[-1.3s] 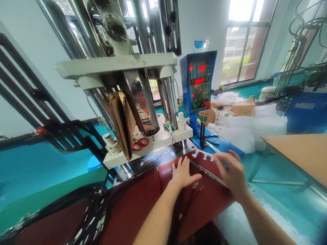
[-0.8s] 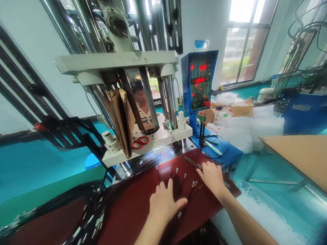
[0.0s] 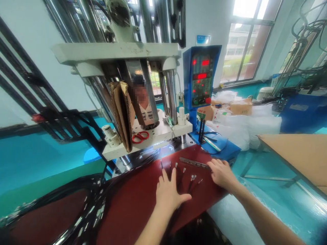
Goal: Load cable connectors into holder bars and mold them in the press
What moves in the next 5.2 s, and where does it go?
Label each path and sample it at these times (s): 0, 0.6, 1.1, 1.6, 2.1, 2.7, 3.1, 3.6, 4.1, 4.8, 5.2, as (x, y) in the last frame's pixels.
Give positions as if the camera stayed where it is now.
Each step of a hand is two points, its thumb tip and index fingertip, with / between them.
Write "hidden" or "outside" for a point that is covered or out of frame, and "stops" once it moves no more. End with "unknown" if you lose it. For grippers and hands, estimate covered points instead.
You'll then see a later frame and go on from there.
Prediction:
metal connector holder bar: (200, 165) (203, 167) (205, 166) (205, 166) (205, 166) (202, 166) (186, 172) (182, 175) (184, 174) (176, 180) (179, 180)
bunch of black connector cables: (180, 191) (177, 187) (183, 190) (190, 206) (190, 209) (179, 208) (180, 209) (180, 207) (174, 211) (174, 211) (170, 214)
left hand: (187, 197)/(173, 169) (177, 187)/(177, 180) (192, 186)/(191, 190) (201, 194)/(201, 206) (196, 184)/(199, 196) (188, 190)/(188, 196) (188, 195)/(186, 196) (191, 190)/(188, 197) (182, 187)/(183, 191) (183, 188)/(182, 196) (173, 186)/(179, 190)
right hand: (216, 171)/(211, 168) (221, 175)/(216, 173) (239, 177)/(233, 175) (192, 173)/(181, 172) (187, 175)/(178, 173) (222, 171)/(218, 172) (195, 183)/(192, 183) (189, 181)/(184, 180) (190, 179)/(184, 177) (185, 185)/(179, 180) (187, 184)/(181, 180)

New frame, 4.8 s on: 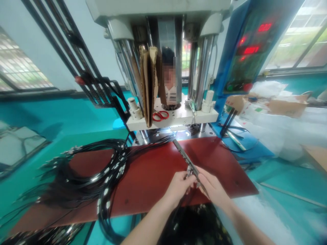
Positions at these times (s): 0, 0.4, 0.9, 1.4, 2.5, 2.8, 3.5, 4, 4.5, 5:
bunch of black connector cables: (183, 192) (179, 194) (184, 192) (185, 192) (184, 190) (182, 191) (181, 190) (180, 190) (176, 190) (178, 187)
left hand: (196, 175)/(194, 182) (186, 170)/(191, 175) (193, 172)/(191, 178) (194, 173)/(191, 180) (189, 169)/(190, 179) (188, 168)/(188, 178) unknown

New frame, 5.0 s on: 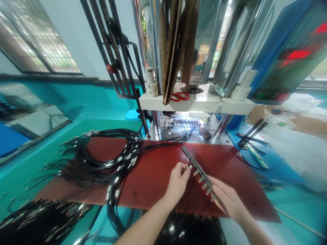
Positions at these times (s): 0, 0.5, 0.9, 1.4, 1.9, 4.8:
metal connector holder bar: (201, 176) (202, 176) (202, 176) (202, 175) (199, 174) (195, 160)
metal connector holder bar: (185, 120) (185, 120) (185, 120) (185, 120) (185, 120) (196, 136)
bunch of black connector cables: (146, 146) (146, 146) (146, 146) (146, 146) (146, 146) (206, 169)
left hand: (191, 168)/(187, 172) (192, 167)/(190, 175) (193, 166)/(189, 173) (183, 157)/(184, 164) (190, 165)/(185, 171) (210, 159)/(216, 164)
right hand: (212, 184)/(203, 177) (213, 185)/(204, 177) (211, 186)/(203, 176) (212, 181)/(204, 175) (211, 183)/(202, 174) (223, 131)/(220, 134)

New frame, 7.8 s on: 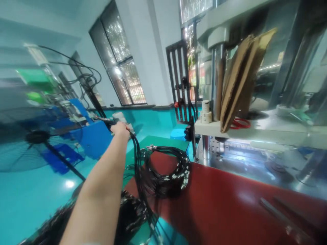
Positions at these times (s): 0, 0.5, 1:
metal connector holder bar: (284, 221) (284, 221) outside

